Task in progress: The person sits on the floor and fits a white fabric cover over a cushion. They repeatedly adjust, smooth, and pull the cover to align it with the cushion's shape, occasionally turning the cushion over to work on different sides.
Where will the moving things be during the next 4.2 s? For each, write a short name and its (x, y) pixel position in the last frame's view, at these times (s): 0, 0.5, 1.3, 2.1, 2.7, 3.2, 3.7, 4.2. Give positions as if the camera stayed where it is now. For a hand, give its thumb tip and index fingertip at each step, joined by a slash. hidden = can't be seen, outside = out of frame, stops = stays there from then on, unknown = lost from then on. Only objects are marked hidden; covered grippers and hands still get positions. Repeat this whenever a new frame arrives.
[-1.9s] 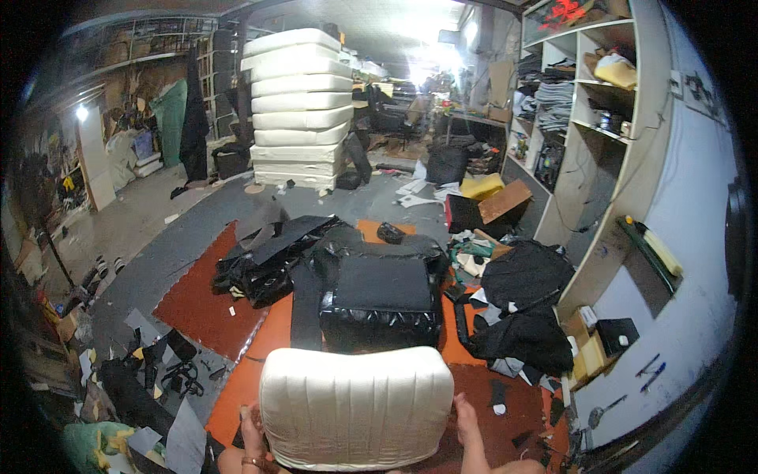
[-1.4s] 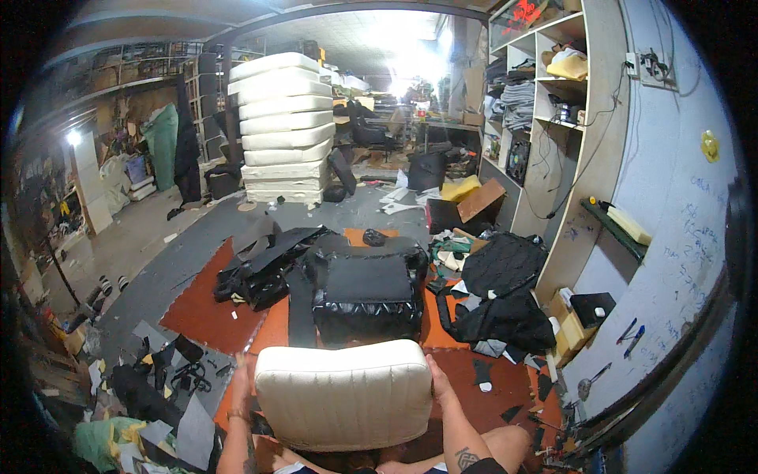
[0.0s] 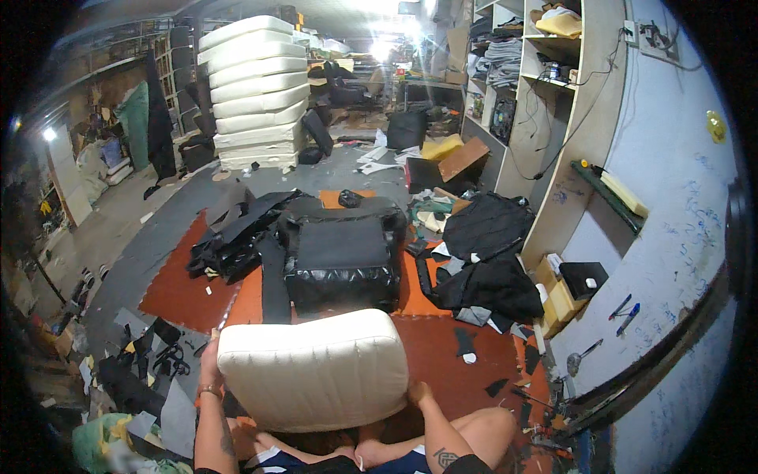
left hand: (212, 336)/(227, 341) (216, 326)/(230, 335) (222, 328)/(239, 336) (215, 355)/(233, 357) (211, 358)/(227, 361) (212, 354)/(233, 360) (215, 360)/(227, 362) (215, 356)/(234, 360)
right hand: (400, 380)/(405, 386) (485, 369)/(487, 356) (469, 378)/(468, 361) (421, 411)/(425, 404) stops

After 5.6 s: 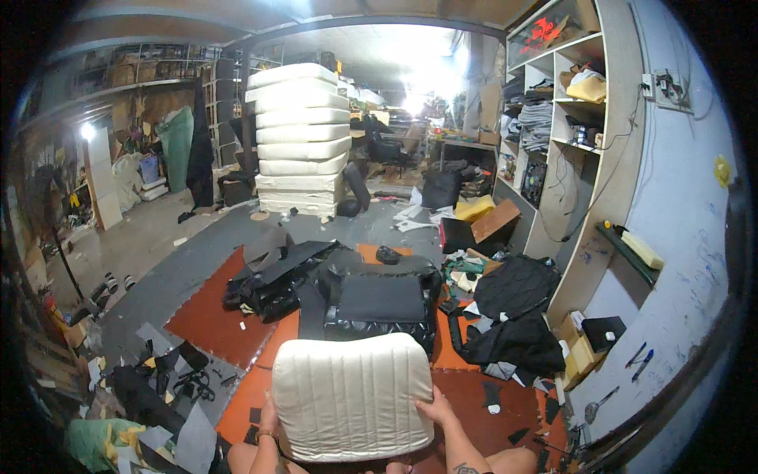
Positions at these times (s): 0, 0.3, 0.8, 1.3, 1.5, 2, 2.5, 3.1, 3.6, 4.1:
cushion with white stitched cover: (352, 398) (353, 403) (354, 424) (382, 442) (394, 406) (301, 376) (280, 375) (330, 409) (344, 418) (332, 436)
left hand: (266, 390)/(288, 395) (256, 398)/(277, 402) (251, 417)/(273, 423) (276, 396)/(292, 395) (304, 383)/(314, 387) (286, 389)/(275, 371) (203, 366)/(213, 363) (244, 391)/(257, 395) (267, 417)/(259, 399) (256, 422)/(260, 408)
right hand: (415, 404)/(433, 384) (422, 415)/(438, 395) (454, 393)/(448, 385) (487, 420)/(465, 428) (493, 415)/(470, 419) (313, 406)/(318, 380) (380, 349)/(387, 345) (444, 370)/(420, 378) (434, 402)/(441, 397) (230, 423)/(202, 384)

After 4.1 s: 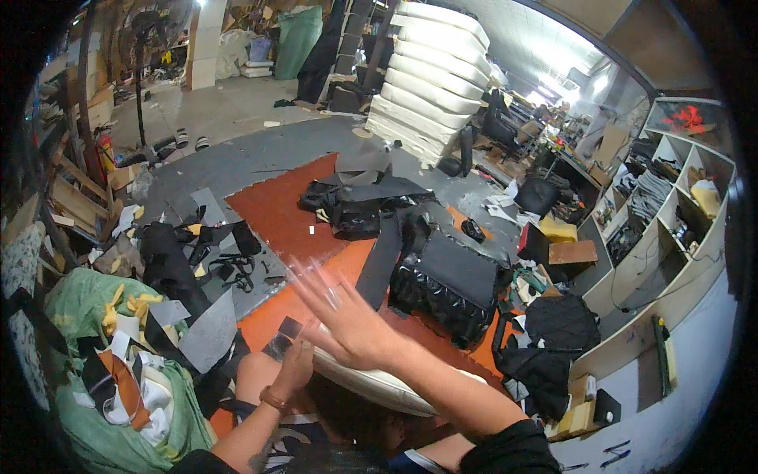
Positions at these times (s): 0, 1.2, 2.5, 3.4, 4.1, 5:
cushion with white stitched cover: (379, 385) (405, 345) (415, 318) (411, 337) stops
left hand: (310, 341)/(319, 327) (404, 300)/(406, 287) (422, 267)/(406, 269) (410, 286)/(410, 271) (344, 294)/(335, 280) (423, 395)/(392, 338)
right hand: (312, 345)/(300, 290) (444, 325)/(453, 296) (439, 317)/(466, 303) (473, 313)/(485, 298) (478, 317)/(480, 311) (460, 374)/(456, 363)

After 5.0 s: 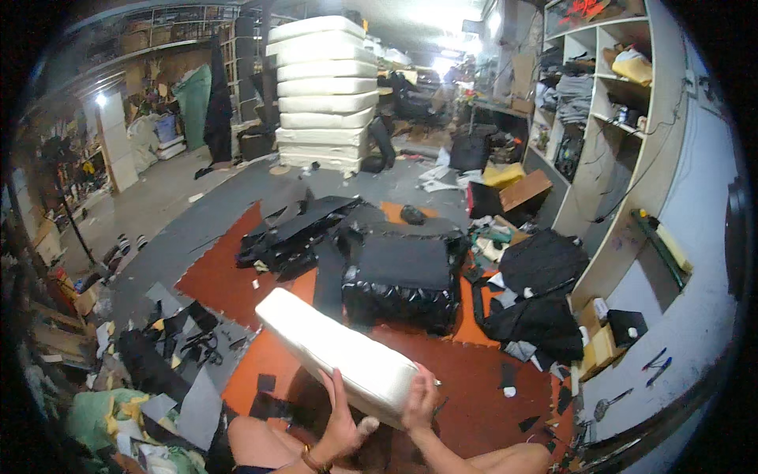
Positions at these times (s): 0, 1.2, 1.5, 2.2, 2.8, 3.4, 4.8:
cushion with white stitched cover: (343, 358) (296, 370) (273, 354) (254, 348) (261, 347) (336, 359) (326, 366)
left hand: (374, 414)/(322, 369) (237, 357)/(235, 337) (196, 286)/(212, 284) (173, 295)/(187, 291) (185, 298)/(199, 298) (256, 314)/(256, 317) (321, 407)/(320, 404)
right hand: (416, 377)/(413, 365) (340, 401)/(351, 380) (348, 415)/(339, 399) (328, 396)/(331, 388) (332, 358)/(329, 362) (409, 388)/(424, 378) (350, 407)/(347, 399)

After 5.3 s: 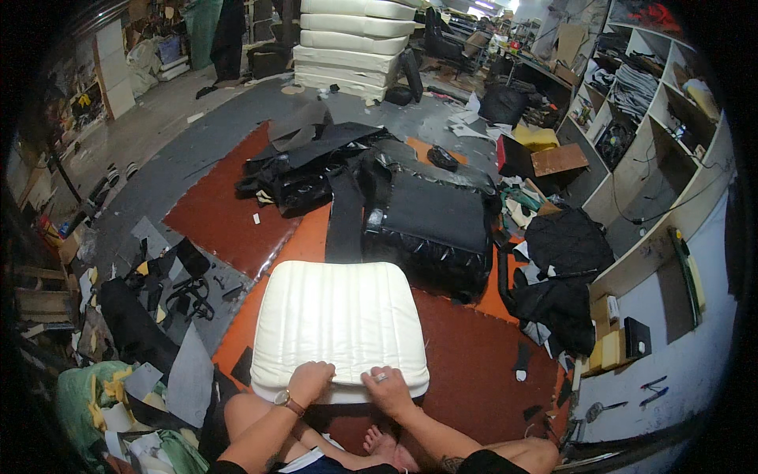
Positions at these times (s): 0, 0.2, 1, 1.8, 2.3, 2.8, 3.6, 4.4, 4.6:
left hand: (328, 379)/(327, 378) (332, 379)/(329, 378) (342, 397)/(328, 386) (332, 396)/(331, 397) (331, 396)/(331, 398) (330, 397)/(329, 399) (345, 405)/(344, 403) (333, 396)/(334, 398) (330, 396)/(330, 397)
right hand: (371, 387)/(366, 376) (349, 378)/(350, 373) (352, 388)/(357, 381) (353, 397)/(354, 396) (348, 405)/(355, 393) (384, 374)/(406, 353) (287, 249)/(303, 215) (405, 373)/(432, 363) (406, 374)/(428, 365)

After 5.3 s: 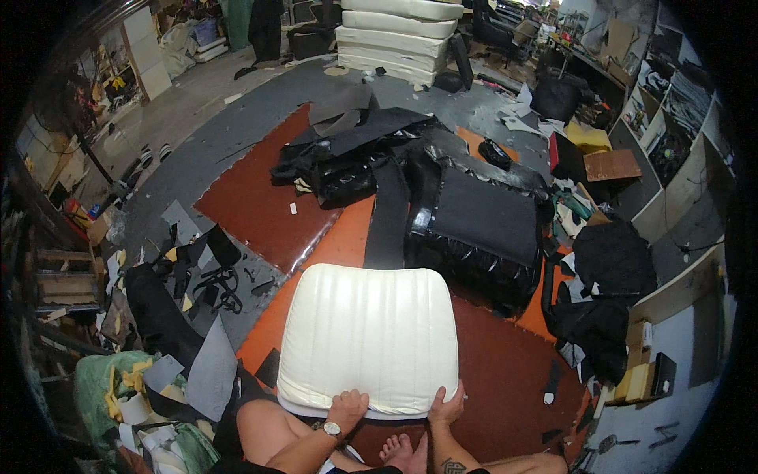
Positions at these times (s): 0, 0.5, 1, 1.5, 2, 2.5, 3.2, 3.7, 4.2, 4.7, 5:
cushion with white stitched cover: (370, 340) (370, 340) (369, 341) (366, 333) (420, 334) (453, 337) (450, 317) (464, 334) (470, 338) (469, 344) (478, 323)
left hand: (358, 401)/(358, 404) (360, 404)/(359, 405) (354, 387)/(347, 385) (272, 323)/(299, 330) (348, 301)/(349, 305) (417, 282)/(406, 293) (425, 241)/(422, 272) (466, 291)/(425, 301) (481, 313)/(442, 326) (476, 297)/(434, 308) (493, 289)/(453, 296)
right hand: (441, 388)/(461, 380) (443, 387)/(461, 380) (445, 385)/(463, 379) (449, 376)/(461, 375) (451, 365)/(461, 345) (482, 354)/(501, 325) (486, 304)/(473, 299) (485, 339)/(503, 317) (496, 323)/(492, 332) (488, 344)/(493, 335) (504, 309)/(504, 310)

